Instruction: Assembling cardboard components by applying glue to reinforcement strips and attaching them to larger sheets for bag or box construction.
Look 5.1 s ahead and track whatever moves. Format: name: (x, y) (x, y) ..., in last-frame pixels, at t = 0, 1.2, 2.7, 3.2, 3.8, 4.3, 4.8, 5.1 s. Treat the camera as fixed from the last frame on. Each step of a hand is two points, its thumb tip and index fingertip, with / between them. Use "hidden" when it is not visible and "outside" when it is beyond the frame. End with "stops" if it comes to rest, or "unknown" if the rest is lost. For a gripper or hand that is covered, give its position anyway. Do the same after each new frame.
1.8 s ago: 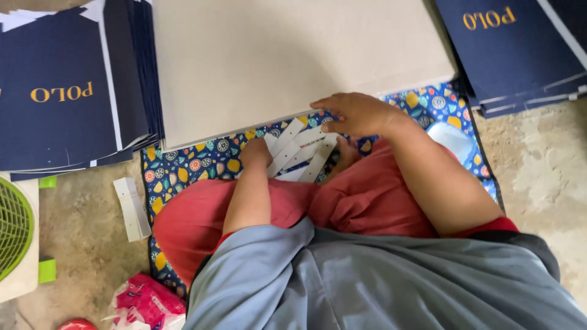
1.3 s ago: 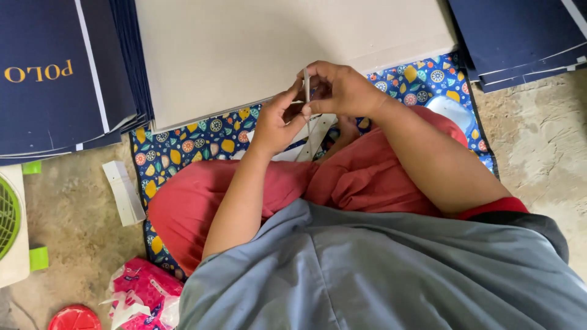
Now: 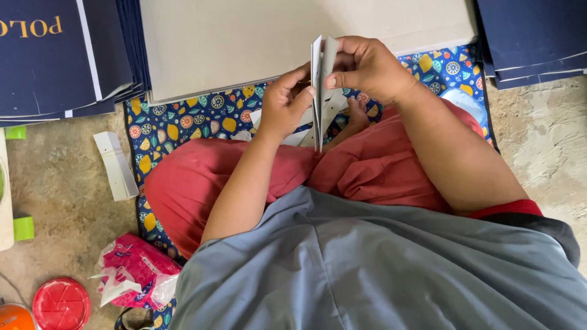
white two-hole cardboard strip: (327, 73) (329, 88) (298, 79) (420, 35) (432, 31) (435, 26) (443, 27) (468, 28)
small stack of white cardboard strips: (316, 93) (325, 99) (322, 119) stops
thin glue applicator stick: hidden hidden (489, 118) (460, 118) (475, 93) (452, 95) (452, 98) (503, 73)
left hand: (312, 94)/(312, 68) (324, 102)/(318, 68) (299, 85)/(300, 69) (421, 39)/(417, 27) (434, 51)/(427, 34) (437, 63)/(428, 45) (443, 67)/(437, 46) (446, 73)/(449, 42)
right hand: (328, 88)/(317, 56) (329, 92)/(319, 55) (539, 88)/(542, 83) (468, 113)/(473, 111) (481, 91)/(487, 86) (468, 92)/(466, 96) (485, 95)/(476, 105) (550, 74)/(547, 77)

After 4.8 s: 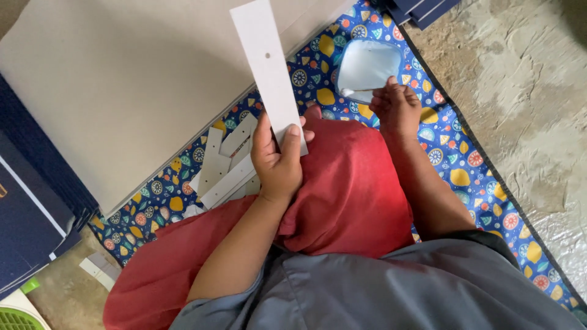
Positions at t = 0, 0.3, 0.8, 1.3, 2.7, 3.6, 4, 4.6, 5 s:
white two-hole cardboard strip: (270, 78) (295, 74) (308, 85) (311, 91) (308, 91) (307, 94) (304, 94) (220, 123) (127, 269)
thin glue applicator stick: (363, 90) (379, 88) (336, 83) (329, 95) (407, 74) (392, 94) (390, 94) (363, 103) hidden
left hand: (295, 127)/(276, 102) (300, 135)/(279, 107) (307, 144)/(287, 114) (308, 149)/(293, 117) (309, 148)/(289, 121) (310, 149)/(292, 120) (308, 150)/(292, 121) (241, 176)/(211, 152) (108, 275)/(83, 297)
right hand: (396, 77)/(391, 92) (429, 85)/(431, 84) (376, 108)/(394, 100) (364, 119)/(378, 108) (449, 78)/(454, 83) (417, 93)/(416, 97) (406, 97)/(407, 100) (405, 99)/(418, 89) (228, 268)/(214, 269)

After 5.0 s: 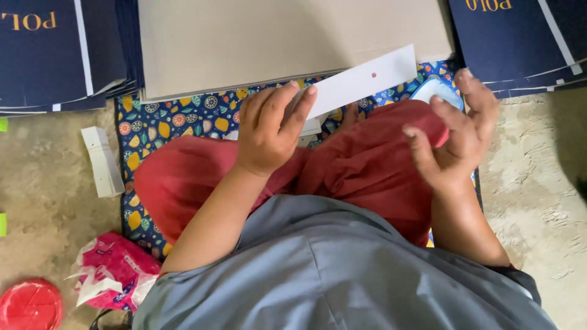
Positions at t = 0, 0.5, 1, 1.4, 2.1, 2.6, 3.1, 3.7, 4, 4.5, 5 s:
white two-hole cardboard strip: (353, 84) (264, 176) (231, 125) (196, 78) (234, 66) (242, 77) (248, 89) (251, 73) (225, 88) (201, 98) (197, 107)
large beige cardboard sheet: (293, 39) (293, 39) (293, 39) (293, 39) (293, 39) (293, 39) (284, 69) (286, 70) (280, 74) (279, 80) (281, 82)
left hand: (304, 96)/(313, 86) (223, 166)/(206, 194) (210, 149)/(158, 131) (164, 119)/(159, 111) (196, 128)/(191, 100) (188, 130)/(197, 108) (194, 126)/(195, 121) (202, 129)/(201, 133) (195, 129)/(199, 131) (196, 131)/(196, 132) (200, 133)/(201, 134)
right hand: (408, 121)/(433, 98) (312, 173)/(330, 129) (272, 123)/(292, 86) (204, 91)/(209, 80) (238, 96)/(239, 85) (246, 106)/(246, 93) (248, 103)/(248, 89) (251, 93)/(254, 82) (229, 97)/(227, 99) (203, 97)/(200, 103) (198, 109)/(199, 113)

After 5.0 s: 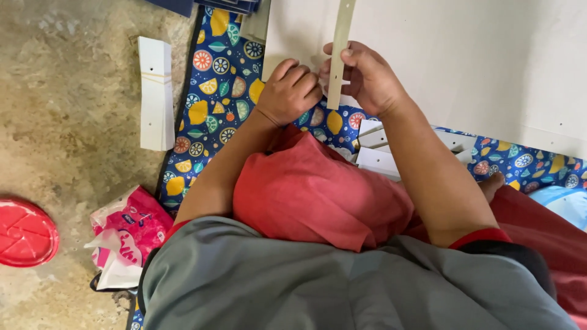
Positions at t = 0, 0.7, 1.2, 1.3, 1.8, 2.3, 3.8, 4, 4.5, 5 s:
white two-hole cardboard strip: (340, 46) (411, 48) (388, 57) (388, 57) (382, 65) (354, 68) (336, 92) stops
large beige cardboard sheet: (431, 60) (435, 64) (431, 66) (431, 65) (427, 68) (424, 66) (419, 70) stops
left hand: (316, 84)/(317, 86) (313, 81)/(316, 83) (313, 82)/(315, 84) (312, 82)/(313, 83) (310, 80)/(309, 84) (308, 80)/(305, 86) (296, 89)/(301, 90) stops
right hand: (347, 56)/(329, 50) (421, 51)/(400, 44) (391, 68)/(375, 61) (394, 70)/(381, 58) (391, 91)/(373, 79) (367, 99)/(369, 73) (356, 108)/(351, 96) stops

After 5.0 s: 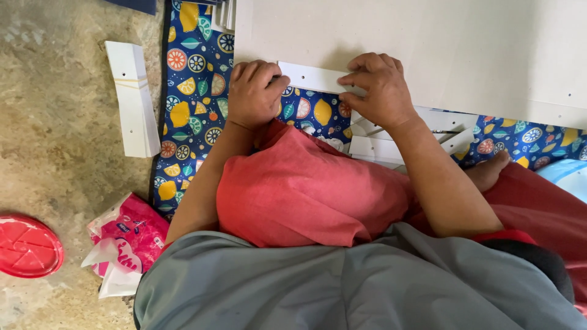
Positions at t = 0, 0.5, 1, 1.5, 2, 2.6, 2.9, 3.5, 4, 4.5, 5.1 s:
white two-hole cardboard strip: (325, 80) (322, 67) (326, 52) stops
large beige cardboard sheet: (413, 51) (415, 44) (412, 27) (420, 28) (430, 30) stops
left hand: (282, 78)/(285, 82) (280, 56)/(281, 60) (285, 47)/(285, 44) (289, 48)/(298, 36) (290, 48)/(298, 37) (288, 50)/(298, 38) stops
right hand: (347, 98)/(343, 83) (349, 84)/(345, 71) (351, 73)/(348, 56) (375, 77)/(379, 50) (374, 68)/(379, 48) (375, 62)/(379, 48) (375, 66)/(378, 51) (375, 64)/(370, 47) (375, 63)/(371, 46) (374, 60)/(362, 38) (372, 61)/(359, 45)

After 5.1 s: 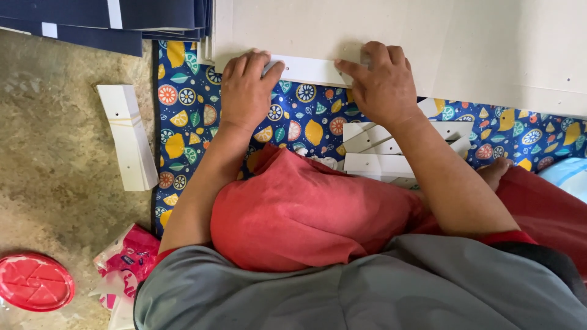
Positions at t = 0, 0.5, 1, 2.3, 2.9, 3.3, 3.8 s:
white two-hole cardboard strip: (313, 71) (307, 70) (300, 72) (317, 79) stops
large beige cardboard sheet: (405, 48) (405, 48) (405, 48) (405, 48) (405, 48) (405, 48) (429, 52)
left hand: (269, 75)/(280, 64) (271, 78)/(284, 61) (270, 78)/(280, 62) (277, 77)/(285, 73) (274, 82)/(283, 68) (276, 79)/(287, 70) (282, 79)/(284, 74)
right hand: (359, 78)/(344, 63) (342, 83)/(336, 63) (331, 87)/(321, 65) (350, 97)/(356, 74) (357, 98)/(357, 74) (348, 93)/(357, 72) (350, 102)/(359, 75)

